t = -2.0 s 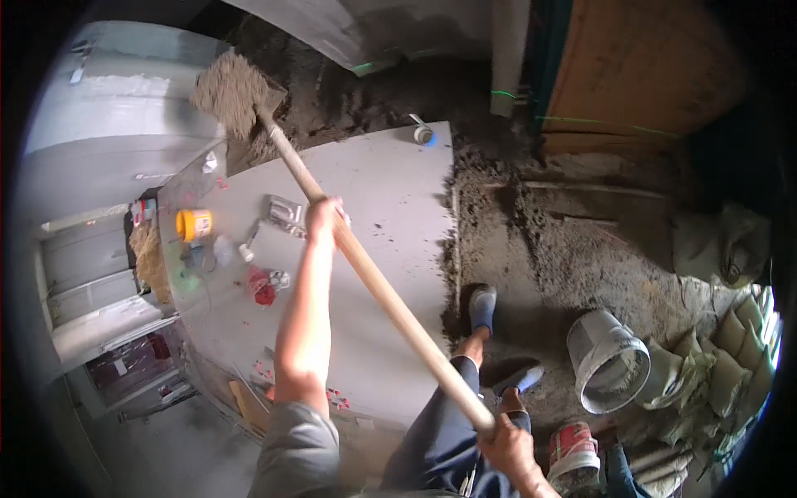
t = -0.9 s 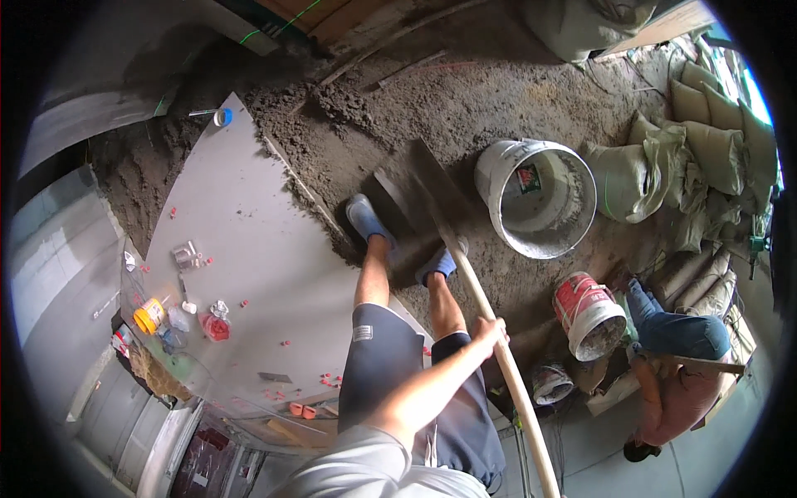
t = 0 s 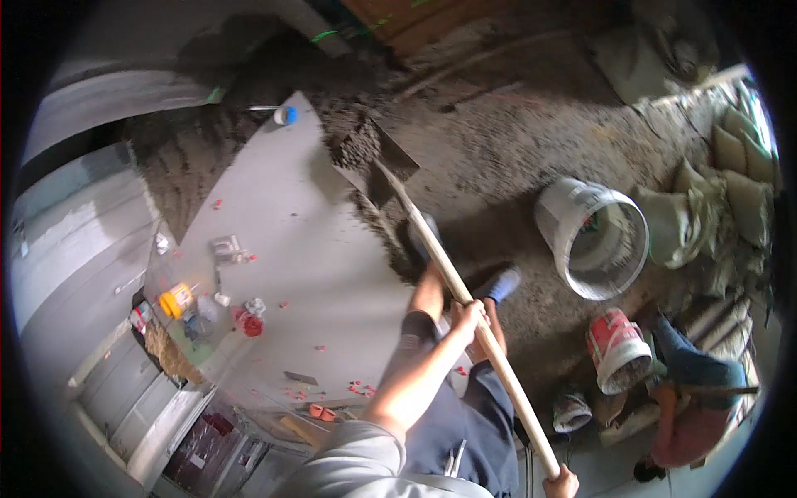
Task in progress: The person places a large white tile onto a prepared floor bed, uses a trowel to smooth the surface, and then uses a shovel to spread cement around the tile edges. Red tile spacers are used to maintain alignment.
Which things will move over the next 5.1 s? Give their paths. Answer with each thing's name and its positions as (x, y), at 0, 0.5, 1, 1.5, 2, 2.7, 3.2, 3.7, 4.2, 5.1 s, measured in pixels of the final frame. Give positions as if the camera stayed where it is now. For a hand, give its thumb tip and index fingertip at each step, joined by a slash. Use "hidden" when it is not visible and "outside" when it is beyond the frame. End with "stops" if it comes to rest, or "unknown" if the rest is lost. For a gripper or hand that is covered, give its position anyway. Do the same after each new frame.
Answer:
shovel with wooden handle: (453, 279) (257, 238) (455, 276) (415, 209) (416, 212) (470, 260) (318, 258) (416, 275) (574, 109) outside
left hand: (481, 301)/(478, 308) (265, 219)/(263, 227) (495, 308)/(492, 314) (464, 222)/(464, 228) (424, 191)/(421, 196) (508, 304)/(496, 309) (331, 260)/(332, 268) (463, 298)/(462, 307) (571, 85)/(573, 93) outside
right hand: (546, 479)/(558, 468) (472, 429)/(484, 417) (616, 439)/(636, 414) (639, 461)/(665, 353) (497, 466)/(504, 454) (577, 478)/(590, 463) (521, 471)/(535, 456) outside/(615, 486) unknown

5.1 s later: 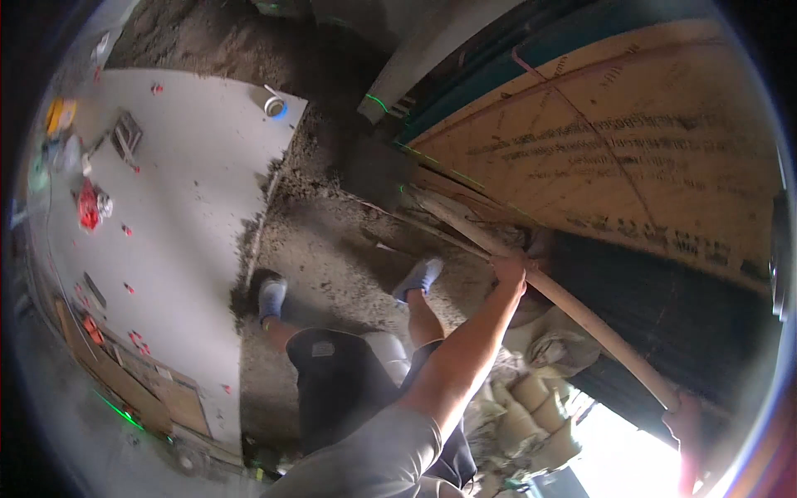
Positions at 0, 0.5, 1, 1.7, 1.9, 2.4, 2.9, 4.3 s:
shovel with wooden handle: (513, 261) (474, 261) (478, 238) (470, 223) (475, 220) (447, 280) (320, 281) (344, 423)
left hand: (520, 247)/(519, 253) (484, 254)/(479, 257) (484, 228)/(480, 234) (477, 215)/(466, 218) (481, 209)/(470, 214) (487, 285)/(481, 283) (363, 289)/(342, 281) (342, 398)/(343, 402)
right hand: (676, 408)/(690, 388) (633, 406)/(640, 389) (635, 382)/(639, 363) (634, 344)/(637, 330) (630, 333)/(632, 324) (607, 390)/(611, 377) (506, 416)/(508, 408) (568, 398)/(566, 369)

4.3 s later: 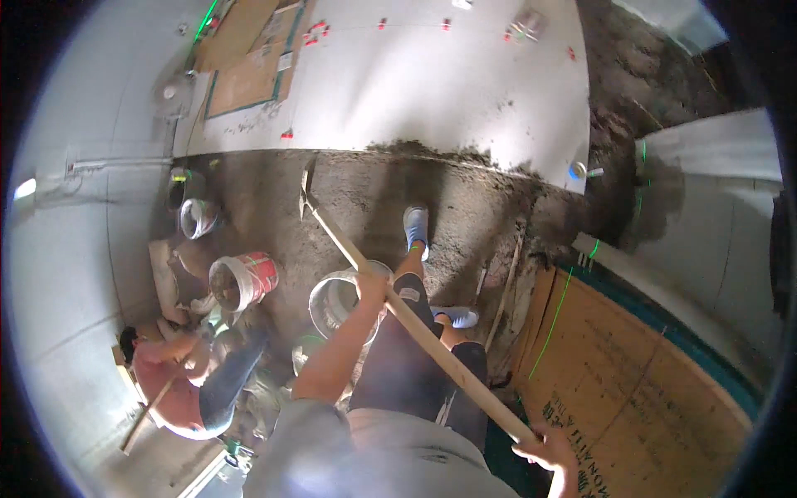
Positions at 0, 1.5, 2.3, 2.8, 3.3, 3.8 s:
shovel with wooden handle: (380, 286) (327, 201) (407, 215) (489, 231) (547, 253) (609, 275)
left hand: (381, 275)/(371, 275) (341, 198)/(337, 201) (425, 210)/(413, 219) (498, 224)/(482, 234) (548, 254)/(529, 260) (614, 277)/(580, 281)
right hand: (516, 447)/(524, 436) (429, 287)/(444, 295) (585, 355)/(590, 362) (658, 381)/(661, 386) (698, 409)/(701, 412) (715, 443)/(713, 450)

